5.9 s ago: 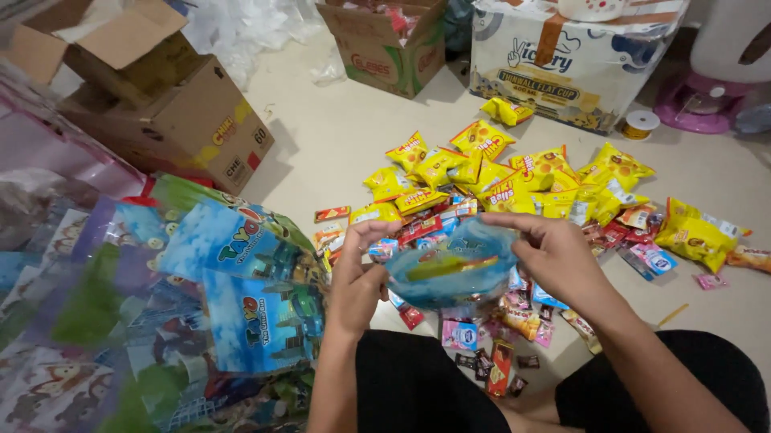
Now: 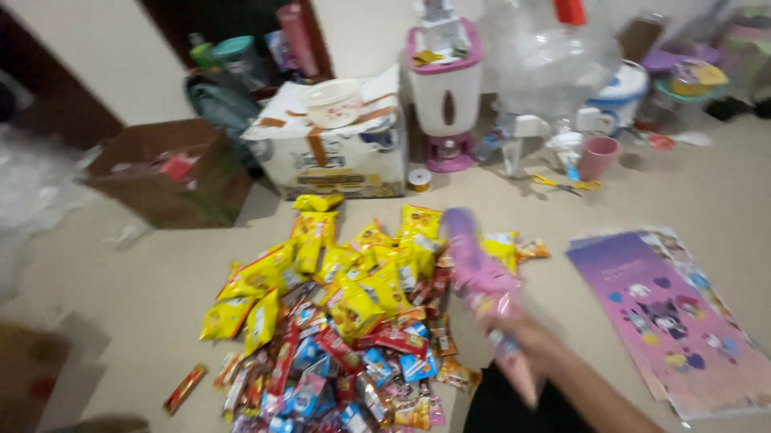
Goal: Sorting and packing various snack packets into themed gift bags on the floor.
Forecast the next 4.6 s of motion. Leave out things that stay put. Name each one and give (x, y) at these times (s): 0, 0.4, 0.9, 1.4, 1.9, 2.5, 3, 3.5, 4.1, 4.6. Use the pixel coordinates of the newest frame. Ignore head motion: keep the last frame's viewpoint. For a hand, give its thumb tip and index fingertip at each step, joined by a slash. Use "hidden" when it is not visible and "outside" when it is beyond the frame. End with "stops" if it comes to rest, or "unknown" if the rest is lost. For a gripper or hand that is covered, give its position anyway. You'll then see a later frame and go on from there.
pink and purple cartoon gift bag: (488, 301) (425, 354) outside (276, 409) (320, 390) (323, 406) (322, 403) (314, 389) (320, 388) (308, 385)
blue and pink milk carton: hidden (473, 290) (473, 290) (473, 290) (473, 290) (473, 290) (473, 290) (473, 290) (473, 290) (430, 319)

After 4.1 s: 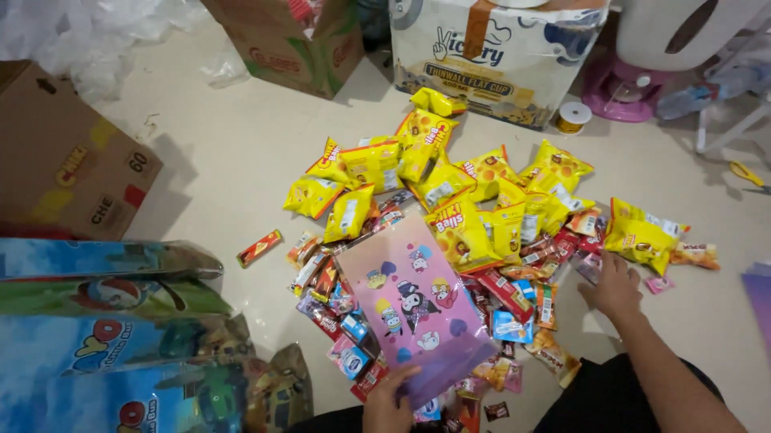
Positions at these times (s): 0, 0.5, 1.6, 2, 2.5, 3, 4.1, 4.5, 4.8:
pink and purple cartoon gift bag: (413, 307) (412, 303) (416, 310) (425, 315) (426, 319) (426, 315) (379, 343) (374, 355) (373, 356)
blue and pink milk carton: (593, 266) (566, 287) (448, 382) (446, 393) (447, 397) (442, 405) (407, 393) stops
red wafer packet: (505, 295) (505, 295) (505, 295) (505, 295) (499, 289) (432, 403) (397, 392) (393, 393) (384, 390)
left hand: (400, 402)/(420, 367) (409, 413)/(421, 358) (425, 404)/(416, 356) (432, 405)/(415, 355) (421, 412)/(415, 357) (429, 403)/(417, 358) (374, 421)/(386, 360) (375, 421)/(388, 361) (378, 419)/(394, 361)
right hand: (583, 281)/(604, 252) (572, 311)/(558, 283) (470, 383)/(441, 349) (515, 342)/(503, 311) (519, 307)/(512, 281) (447, 402)/(444, 390) (456, 401)/(411, 360) (439, 394)/(413, 376) (490, 343)/(482, 326)

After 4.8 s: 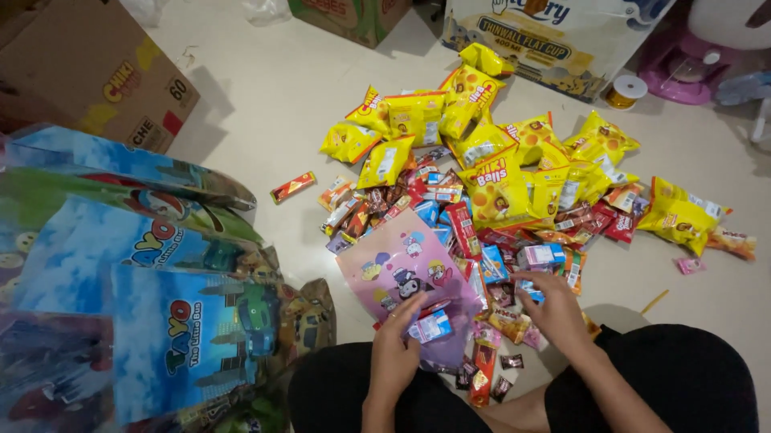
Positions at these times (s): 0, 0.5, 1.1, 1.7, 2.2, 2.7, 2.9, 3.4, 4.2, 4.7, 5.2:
orange snack packet: (552, 237) (552, 237) (547, 237) (424, 318) (423, 313) (426, 299) stops
orange and white snack bar: hidden hidden hidden hidden hidden hidden hidden hidden (419, 321) (436, 316) (439, 318)
left hand: (407, 344)/(428, 293) (414, 339)/(432, 292) (416, 339)/(430, 289) (419, 344)/(425, 287) (422, 341)/(423, 281) (420, 335)/(423, 277) (419, 334)/(423, 279) (420, 330)/(422, 280) (420, 341)/(416, 282) (409, 340)/(430, 311) (402, 333)/(416, 305)
right hand: (517, 294)/(512, 277) (548, 252)/(556, 222) (543, 260)/(549, 240) (439, 317)/(415, 298) (459, 293)/(425, 263) (519, 251)/(507, 240) (531, 235)/(525, 227) (542, 243)/(544, 240) (450, 317)/(424, 309) (464, 312)/(446, 275) (463, 285)/(442, 261)

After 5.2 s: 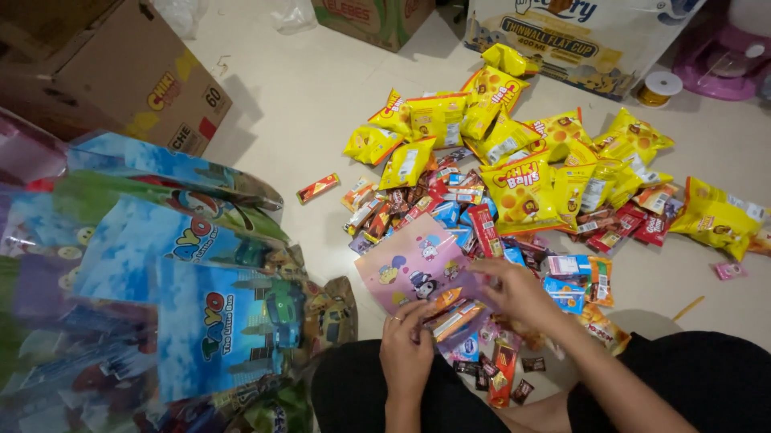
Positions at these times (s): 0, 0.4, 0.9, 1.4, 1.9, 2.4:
pink and purple cartoon gift bag: (422, 283) (422, 278) (420, 282) (415, 277) (433, 277) (463, 267)
yellow Chiki Balls packet: (523, 192) (518, 192) (520, 218) (464, 294) (444, 283) (462, 293)
left hand: (419, 333)/(433, 306) (418, 328)/(428, 299) (415, 326)/(422, 298) (417, 328)/(419, 300) (398, 303)/(400, 268) (364, 256)/(375, 187)
right hand: (481, 288)/(460, 263) (512, 193)/(551, 165) (541, 242)/(552, 197) (486, 295)/(482, 276) (504, 257)/(490, 239) (542, 185)/(525, 142)

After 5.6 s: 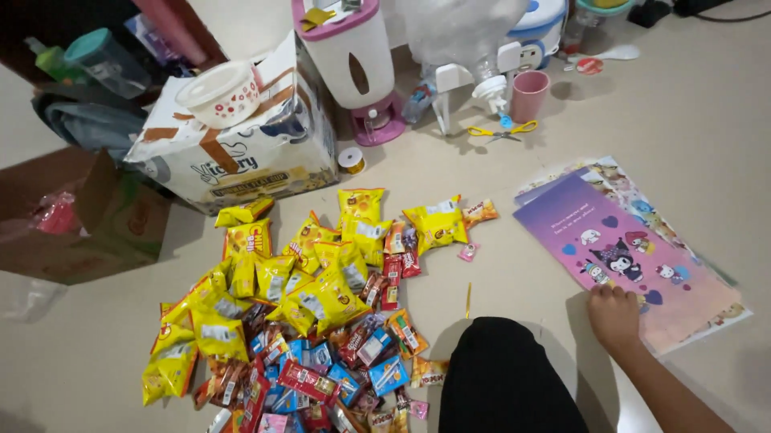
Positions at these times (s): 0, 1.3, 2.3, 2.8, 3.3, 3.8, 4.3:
pink and purple cartoon gift bag: (620, 259) (343, 421) (345, 390) (348, 395) (350, 397) (358, 395) (360, 388)
right hand: (601, 299)/(600, 291) (387, 429)/outside (401, 422)/(396, 398) outside/(393, 402) outside/(390, 405) (401, 421)/(397, 407) (421, 416)/(386, 397)

